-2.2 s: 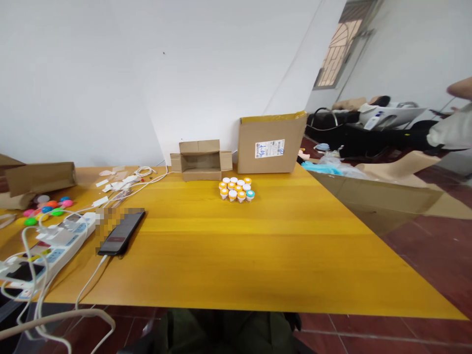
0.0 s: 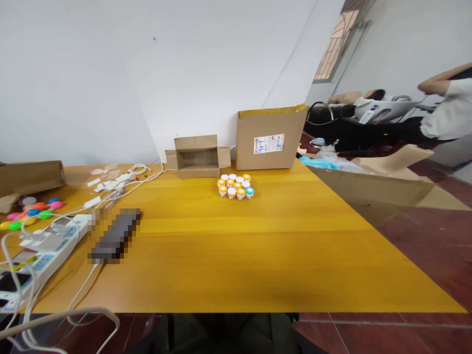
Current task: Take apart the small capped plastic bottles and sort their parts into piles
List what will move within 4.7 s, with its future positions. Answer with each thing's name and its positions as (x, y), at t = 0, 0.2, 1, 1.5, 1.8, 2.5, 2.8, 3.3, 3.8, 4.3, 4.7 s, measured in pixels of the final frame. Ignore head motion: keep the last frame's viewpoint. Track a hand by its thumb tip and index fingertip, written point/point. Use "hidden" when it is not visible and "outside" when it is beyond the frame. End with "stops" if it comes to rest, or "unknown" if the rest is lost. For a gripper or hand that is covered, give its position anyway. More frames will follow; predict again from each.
small bottle with orange base: (223, 191) (223, 191) (223, 191) (223, 191) (223, 195) (222, 218) stops

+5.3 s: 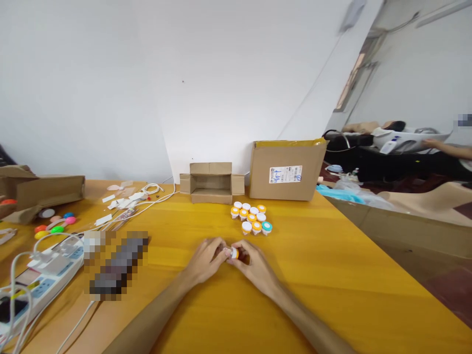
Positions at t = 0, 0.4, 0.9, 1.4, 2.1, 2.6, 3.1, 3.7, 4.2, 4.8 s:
clear plastic cap: hidden hidden (227, 252) (227, 251) (210, 239) (198, 231) (190, 227) (181, 223) stops
left hand: (229, 249)/(228, 252) (230, 246)/(227, 255) (230, 251)/(230, 253) (229, 250)/(229, 252) (227, 246)/(224, 256) (208, 229)/(206, 228) (181, 227)/(183, 224) (220, 246)/(224, 240) (227, 256)/(232, 260) (228, 254)/(233, 261)

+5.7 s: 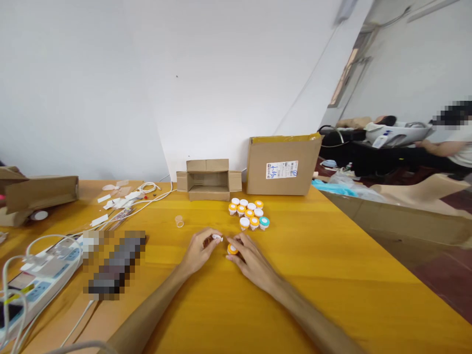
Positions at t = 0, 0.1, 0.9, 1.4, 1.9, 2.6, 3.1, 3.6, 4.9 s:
tiny white die: hidden hidden hidden hidden hidden hidden hidden (210, 233) (199, 224)
bunch of tiny white dice: (218, 237) (219, 238) (220, 239) (217, 237) (218, 237) (229, 246) (229, 246) (232, 242) (228, 246)
left hand: (221, 238)/(223, 239) (223, 240)/(225, 240) (225, 241)/(223, 241) (220, 238)/(221, 236) (222, 239)/(221, 237) (234, 252)/(234, 247) (233, 252)/(234, 249) (208, 236)/(214, 235) (232, 250)/(233, 250)
right hand: (229, 255)/(220, 242) (228, 256)/(220, 244) (226, 253)/(223, 247) (228, 253)/(221, 254) (232, 243)/(225, 250) (231, 242)/(231, 256) (233, 241)/(235, 258) (234, 239)/(233, 253) (231, 243)/(229, 256)

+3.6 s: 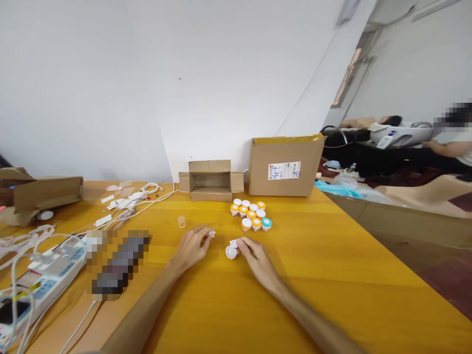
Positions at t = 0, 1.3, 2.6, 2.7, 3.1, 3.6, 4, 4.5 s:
tiny white die: (212, 234) (201, 223) stops
tiny white die: hidden hidden (225, 244) (221, 239) (209, 236) (194, 232) stops
bunch of tiny white dice: (235, 243) (231, 247) (232, 244) (233, 243) (228, 250) (228, 249) (226, 246) (206, 231)
left hand: (211, 236)/(216, 236) (234, 251)/(235, 251) (230, 246)/(232, 246) (223, 239)/(225, 241) (195, 231)/(202, 231) (222, 243)/(224, 241) (229, 247)/(230, 244) (204, 231)/(209, 231)
right hand: (236, 240)/(235, 253) (233, 244)/(232, 257) (236, 241)/(238, 258) (236, 241)/(238, 257) (230, 248)/(228, 255) (230, 249)/(225, 252) (231, 249)/(223, 246) (232, 247)/(225, 245)

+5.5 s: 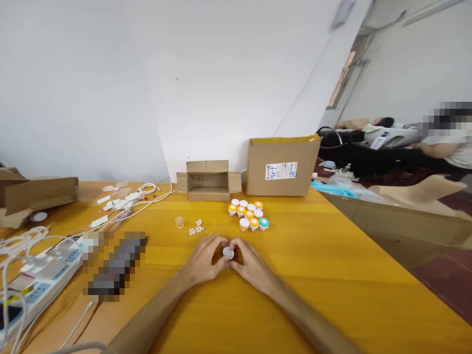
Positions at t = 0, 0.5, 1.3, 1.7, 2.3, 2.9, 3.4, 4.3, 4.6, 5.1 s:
white round insert: (228, 253) (227, 254) (223, 248) (200, 228) (194, 230) stops
left hand: (225, 256)/(229, 250) (228, 259)/(230, 255) (225, 252)/(227, 249) (200, 229)/(203, 227) (195, 232)/(197, 233) (225, 254)/(229, 256) (226, 254)/(227, 260) (224, 256)/(224, 261) (223, 256)/(222, 262) (219, 259)/(222, 261)

